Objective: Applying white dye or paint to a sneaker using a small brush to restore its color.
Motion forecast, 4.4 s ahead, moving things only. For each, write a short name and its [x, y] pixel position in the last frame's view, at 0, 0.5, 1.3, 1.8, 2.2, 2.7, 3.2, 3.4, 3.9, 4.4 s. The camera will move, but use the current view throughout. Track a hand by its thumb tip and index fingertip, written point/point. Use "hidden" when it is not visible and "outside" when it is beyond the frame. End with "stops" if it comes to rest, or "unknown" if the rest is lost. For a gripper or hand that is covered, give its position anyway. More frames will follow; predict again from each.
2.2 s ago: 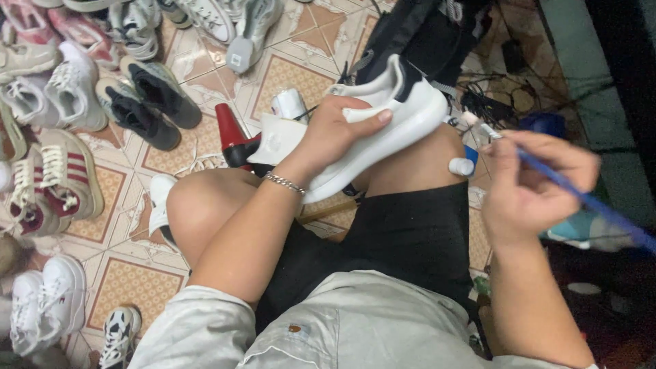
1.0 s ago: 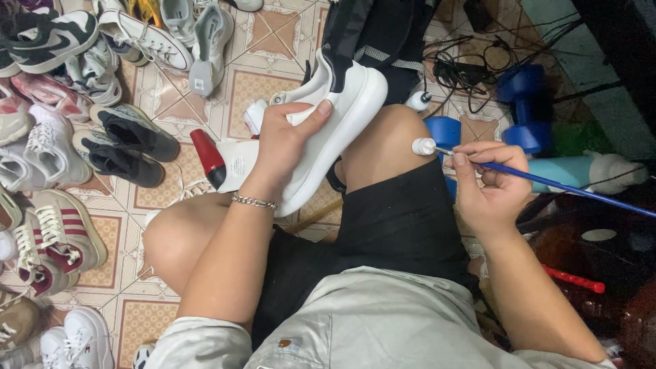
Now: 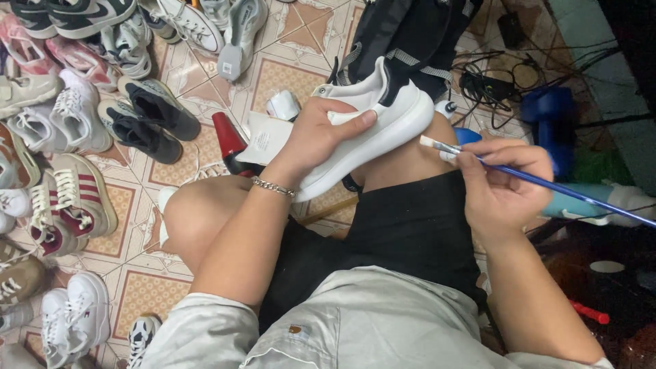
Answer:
blue-handled paintbrush: [539, 181] [532, 172] [520, 188] [528, 169] [536, 160] [539, 177] [549, 209] [578, 182] [579, 178] [575, 182]
right hand: [464, 156]/[498, 160] [449, 139]/[476, 147] [429, 134]/[449, 159] [452, 130]/[477, 140] [463, 127]/[489, 137] [446, 133]/[469, 154] [438, 141]/[454, 169] [474, 125]/[484, 152] stops

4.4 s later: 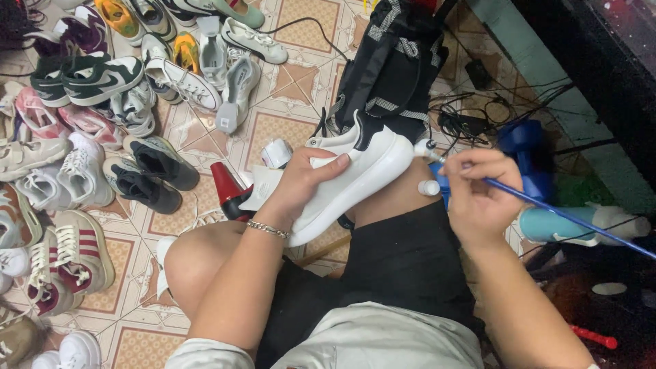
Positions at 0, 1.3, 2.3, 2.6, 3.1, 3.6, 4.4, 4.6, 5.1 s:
white sneaker with black heel tab: [344, 178] [320, 152] [304, 137] [308, 132] [318, 151] [326, 159] stops
blue-handled paintbrush: [537, 204] [548, 199] [533, 202] [532, 206] [532, 209] [476, 208] [472, 201] [466, 254] [463, 257]
left hand: [351, 158]/[348, 168] [323, 146]/[323, 148] [294, 122]/[302, 123] [298, 129]/[301, 113] [313, 120]/[315, 148] [331, 122]/[324, 153] [332, 126]/[328, 155] [328, 120]/[321, 154] [330, 122]/[323, 157]
right hand: [446, 157]/[461, 182] [490, 179]/[515, 180] [474, 189]/[487, 187] [464, 191]/[477, 187] [466, 182]/[475, 187] [407, 183]/[429, 200] [396, 172]/[415, 188] [372, 201]/[385, 224] [369, 205]/[381, 226]

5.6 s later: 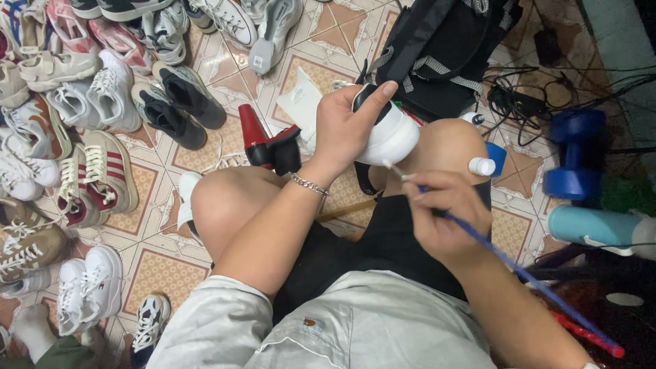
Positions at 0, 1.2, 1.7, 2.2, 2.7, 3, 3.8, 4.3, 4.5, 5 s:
blue-handled paintbrush: [496, 252] [520, 240] [508, 243] [511, 240] [597, 203] [609, 218] [601, 217] [544, 202] [545, 191] [533, 215]
left hand: [391, 82]/[373, 122] [395, 86]/[373, 126] [395, 90]/[370, 130] [397, 93]/[369, 132] [390, 97]/[375, 127] [380, 92]/[370, 125] [384, 91]/[374, 124] [398, 95]/[377, 133] [397, 97]/[375, 136] [394, 94]/[371, 134]
right hand: [411, 180]/[424, 199] [427, 154]/[430, 181] [420, 158]/[420, 184] [412, 161]/[415, 184] [552, 177]/[587, 191] [534, 181]/[561, 193] [542, 183]/[571, 196] [456, 160]/[473, 179] [453, 150]/[466, 169] [439, 156]/[451, 178]

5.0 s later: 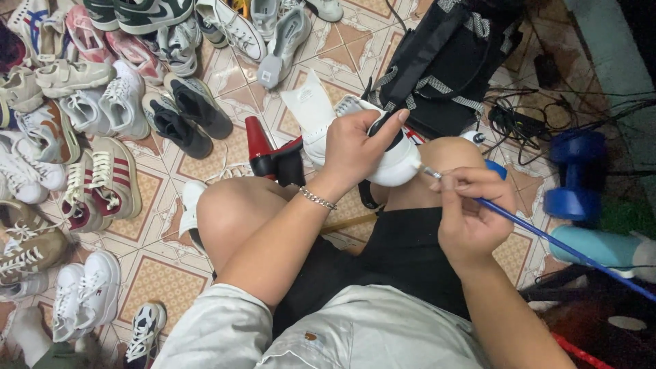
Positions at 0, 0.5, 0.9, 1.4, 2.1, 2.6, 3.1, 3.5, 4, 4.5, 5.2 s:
white sneaker with black heel tab: [371, 144] [366, 143] [366, 144] [368, 146] [374, 146] [376, 148] [383, 152] stops
blue-handled paintbrush: [535, 232] [517, 242] [521, 245] [526, 234] [541, 219] [537, 207] [545, 196] [546, 196] [547, 210] [543, 223] [551, 227]
left hand: [400, 110]/[377, 147] [400, 108]/[374, 146] [399, 108]/[373, 147] [400, 109]/[376, 147] [403, 114]/[380, 150] [404, 116]/[381, 152] [409, 121]/[389, 154] [409, 123]/[387, 154] [406, 120]/[386, 153] [401, 116]/[383, 151] [397, 109]/[382, 148]
right hand: [444, 170]/[454, 192] [423, 176]/[432, 196] [426, 175]/[432, 193] [428, 174]/[437, 193] [446, 171]/[459, 190] [450, 168]/[466, 186] [466, 159]/[479, 176] [467, 163]/[482, 182] [471, 170]/[488, 191] [456, 180]/[475, 200] [463, 172]/[474, 197]

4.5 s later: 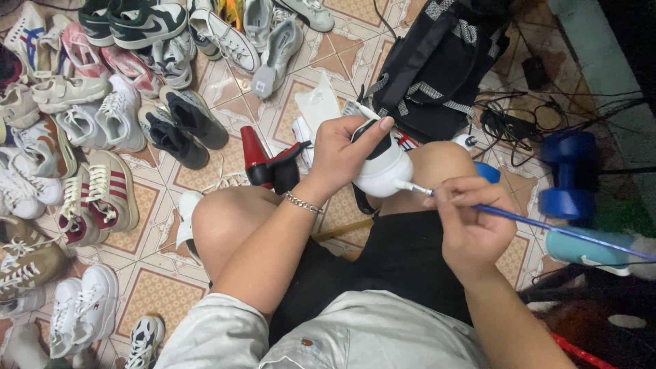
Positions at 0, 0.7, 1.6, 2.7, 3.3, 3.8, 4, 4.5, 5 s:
white sneaker with black heel tab: [371, 154] [370, 154] [366, 153] [326, 129] [338, 135] [337, 136] [345, 118] [371, 93] [373, 112]
blue-handled paintbrush: [527, 220] [534, 224] [495, 264] [597, 225] [587, 225] [588, 221] [577, 222] [506, 207] [497, 205]
left hand: [387, 119]/[371, 154] [383, 113]/[370, 151] [382, 111]/[367, 149] [285, 95]/[315, 107] [315, 97]/[327, 111] [313, 102]/[329, 117] [332, 98]/[341, 115] [357, 114]/[360, 106] [359, 118]/[363, 116]
right hand: [442, 181]/[462, 200] [448, 172]/[460, 197] [406, 188]/[411, 211] [516, 194]/[544, 202] [505, 186]/[527, 198] [512, 193]/[539, 199] [540, 199]/[574, 208] [432, 187]/[456, 193] [422, 157]/[436, 188]

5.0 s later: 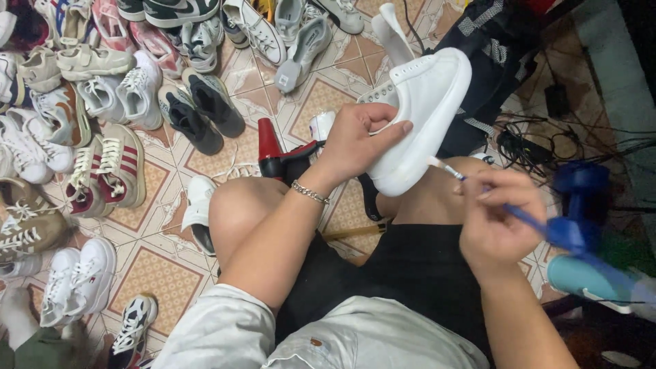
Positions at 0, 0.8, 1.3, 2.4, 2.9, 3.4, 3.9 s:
white sneaker with black heel tab: [418, 121] [418, 124] [429, 127] [410, 136] [401, 136] [405, 136] [417, 139]
blue-handled paintbrush: [541, 228] [526, 287] [545, 245] [627, 241] [626, 258] [611, 257] [542, 224]
left hand: [403, 126]/[406, 124] [405, 130]/[408, 130] [407, 137]/[410, 135] [403, 133]/[408, 132] [398, 117]/[398, 118] [401, 125]/[401, 122] [411, 145]/[416, 135]
right hand: [466, 171]/[476, 204] [427, 206]/[437, 236] [454, 194]/[471, 225] [582, 214]/[620, 229] [542, 216]/[563, 227] [566, 222]/[594, 237] [459, 201]/[485, 206]

